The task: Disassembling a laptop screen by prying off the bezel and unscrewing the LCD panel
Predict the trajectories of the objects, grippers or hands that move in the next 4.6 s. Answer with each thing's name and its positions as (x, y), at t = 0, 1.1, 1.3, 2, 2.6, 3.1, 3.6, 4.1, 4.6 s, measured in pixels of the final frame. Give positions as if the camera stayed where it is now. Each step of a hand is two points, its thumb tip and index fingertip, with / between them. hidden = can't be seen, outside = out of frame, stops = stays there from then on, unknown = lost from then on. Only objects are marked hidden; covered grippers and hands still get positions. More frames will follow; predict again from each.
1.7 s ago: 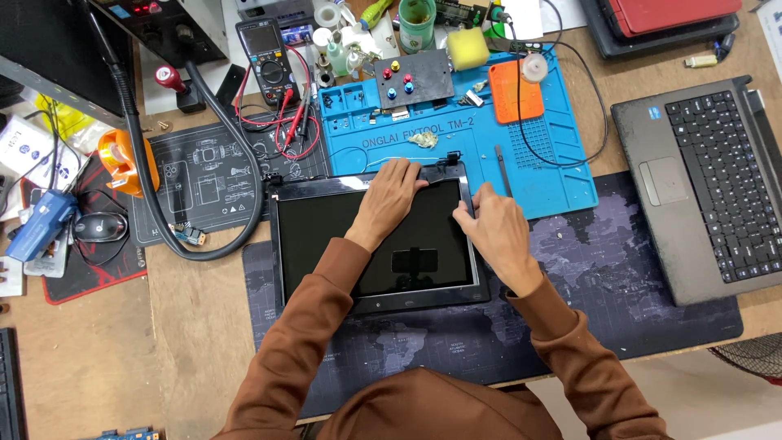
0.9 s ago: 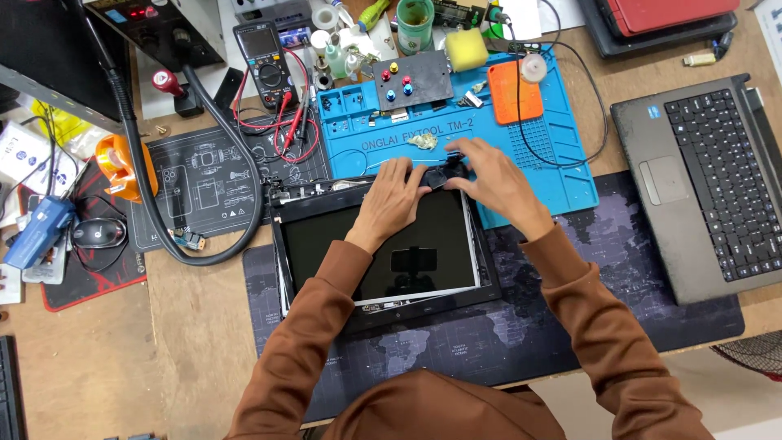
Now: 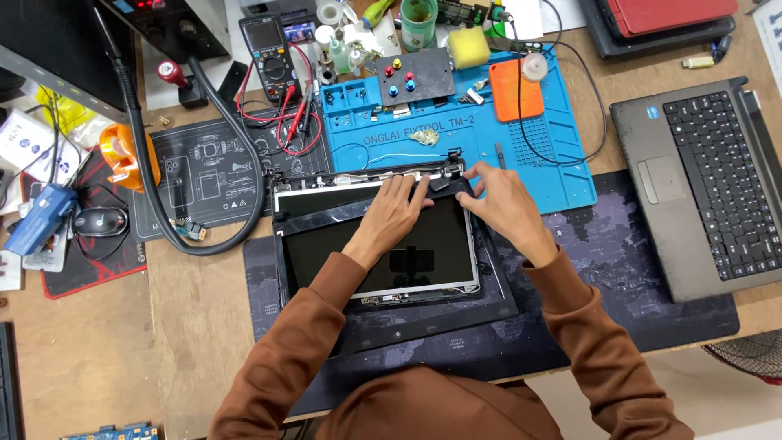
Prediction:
black plastic screen bezel: (393, 266) (389, 219) (388, 163) (375, 140) (423, 173) (495, 212) (547, 233) (630, 183) (718, 194)
left hand: (432, 198)/(428, 176) (247, 194)/(265, 196) (224, 184)/(240, 183) (246, 212)/(212, 161) (288, 218)/(290, 183) (341, 182)/(375, 174) (445, 223)/(462, 214) (530, 234)/(534, 215) (646, 245)/(631, 254)
right hand: (461, 196)/(467, 177) (516, 131)/(526, 108) (539, 133)/(548, 149) (511, 185)/(536, 124) (548, 193)/(546, 174) (612, 170)/(604, 151) (626, 147)/(635, 129) (664, 200)/(716, 174) (762, 179)/outside

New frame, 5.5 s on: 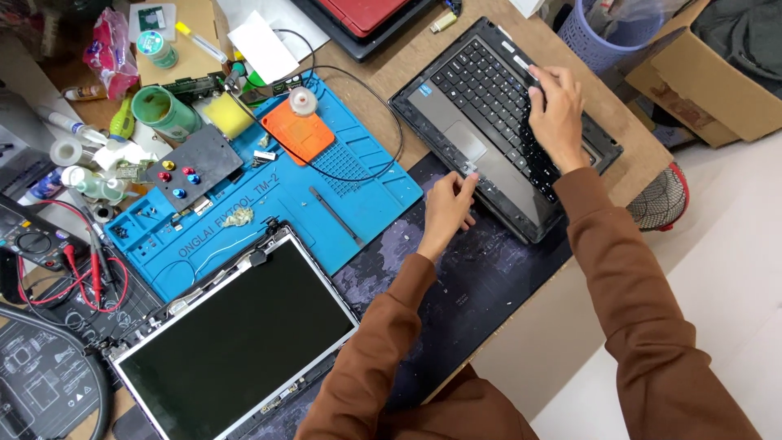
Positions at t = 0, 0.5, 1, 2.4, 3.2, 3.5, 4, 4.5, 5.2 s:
laptop lid with LCD panel: (238, 341) (238, 341) (238, 341) (238, 336) (223, 315) stops
left hand: (476, 174)/(466, 198) (473, 184)/(462, 199) (393, 225)/(394, 235) (124, 395)/(134, 392) (147, 369)/(138, 363) (144, 374)/(134, 366) (118, 399)/(121, 383) (82, 362)/(93, 362) outside/(15, 297)
right hand: (535, 90)/(530, 68) (523, 95)/(523, 72) (525, 95)/(524, 72) (293, 264)/(305, 243) (286, 257)/(285, 231) (288, 255)/(280, 234) (286, 257)/(278, 236) (250, 230)/(244, 230) outside

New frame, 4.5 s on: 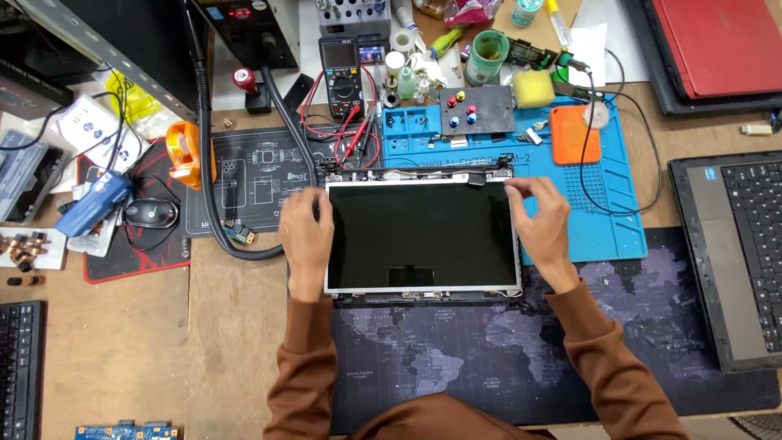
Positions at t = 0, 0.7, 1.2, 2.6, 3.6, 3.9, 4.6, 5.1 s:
black screwdriver with blue cap: hidden hidden outside (481, 227) (478, 242) stops
flat dark pry tool: (559, 219) (559, 219) (559, 219) (559, 219) (495, 207) (439, 138) outside hidden
left hand: (324, 195)/(325, 200) (292, 123)/(312, 119) (289, 125)/(312, 120) (473, 234)/(476, 231) (470, 218)/(482, 217) (384, 164)/(368, 137) (317, 117)/(314, 94) (316, 117)/(316, 96)
right hand: (508, 188)/(504, 184) (377, 28)/outside outside (560, 243)/(575, 229) (535, 203)/(536, 197) (445, 132)/(446, 130) outside (347, 7)/(349, 6)

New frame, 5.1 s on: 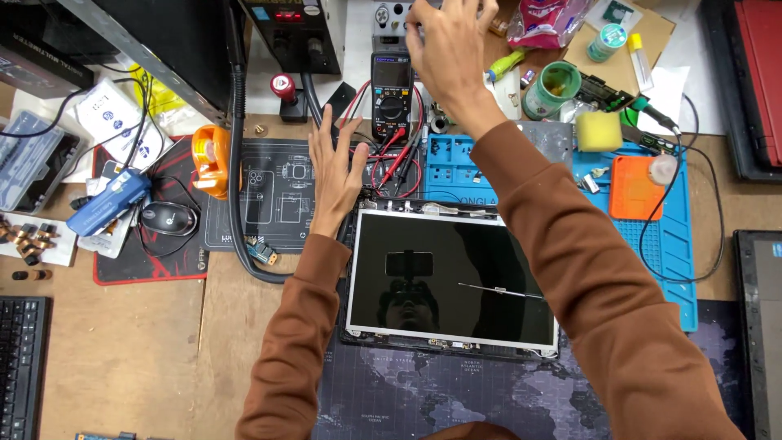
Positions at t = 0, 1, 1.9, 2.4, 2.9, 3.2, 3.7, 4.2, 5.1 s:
laptop lid with LCD panel: (452, 280) (452, 280) (452, 280) (459, 279) (473, 278) (483, 285) stops
black screwdriver with blue cap: (513, 293) (507, 286) (573, 278) (635, 361) (640, 347) (607, 326) (607, 322) (602, 317) (591, 319)
left hand: (363, 145)/(363, 118) (373, 178)/(359, 137) (517, 365)/(529, 329) (537, 362)/(542, 338) (548, 306)/(560, 300) (560, 327)/(573, 322) (586, 337)/(604, 333) (604, 339)/(615, 356) (630, 353)/(617, 335)
right hand: (413, 23)/(415, 23) (513, 309)/(513, 285) (609, 327)/(606, 315) (678, 397)/(711, 381) (688, 376)/(758, 396) (663, 363)/(715, 376) (648, 350)/(699, 357) (644, 353)/(660, 357) (618, 366)/(668, 369)

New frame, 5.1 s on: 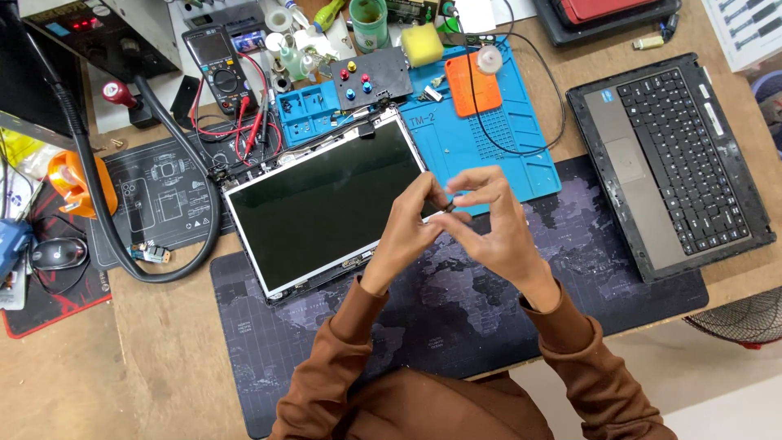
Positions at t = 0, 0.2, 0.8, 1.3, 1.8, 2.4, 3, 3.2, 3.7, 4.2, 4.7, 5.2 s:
black screwdriver with blue cap: (447, 204) (456, 195) (447, 203) (452, 207) (450, 204) (448, 205) (419, 191) (398, 185) (369, 182) (286, 192) (284, 199) (281, 200)
left hand: (464, 213)/(450, 202) (462, 211)/(465, 201) (468, 216)/(454, 209) (462, 219)/(452, 207) (459, 221)/(458, 213) (451, 216)/(451, 207) (429, 202)/(430, 191) (409, 190)/(407, 178) (369, 180)/(364, 170) (279, 188)/(274, 182) (277, 196)/(274, 192) (279, 197)/(276, 191)
right hand: (436, 221)/(462, 204) (465, 199)/(471, 194) (440, 217)/(462, 200) (454, 210)/(474, 203) (444, 219)/(461, 201) (454, 213)/(454, 198) (462, 199)/(467, 166) (469, 192)/(461, 177) (438, 196)/(430, 198) (369, 126)/(376, 146) (322, 95)/(314, 103) (294, 87)/(292, 86)

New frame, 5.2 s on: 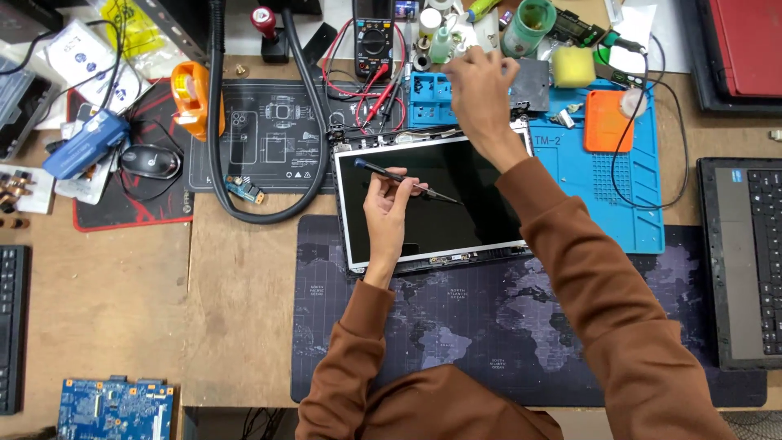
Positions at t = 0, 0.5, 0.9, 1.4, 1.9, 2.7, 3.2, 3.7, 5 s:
black screwdriver with blue cap: (408, 182) (355, 211) (344, 262) (345, 265) (344, 273) (335, 279) (336, 268) (336, 275) (329, 230)
left hand: (408, 179)/(405, 172) (370, 219)/(373, 198) (354, 275)/(366, 265) (351, 272)/(366, 267) (346, 277)/(363, 293) (363, 282)/(361, 282) (360, 279)/(365, 260) (351, 277)/(356, 261) (323, 238)/(328, 223)
right hand: (447, 72)/(443, 70) (350, 223)/(342, 184) (344, 272)/(339, 253) (345, 269)/(341, 258) (342, 283)/(345, 279) (339, 288)/(332, 286) (342, 276)/(331, 264) (336, 278)/(328, 269) (415, 231)/(405, 237)

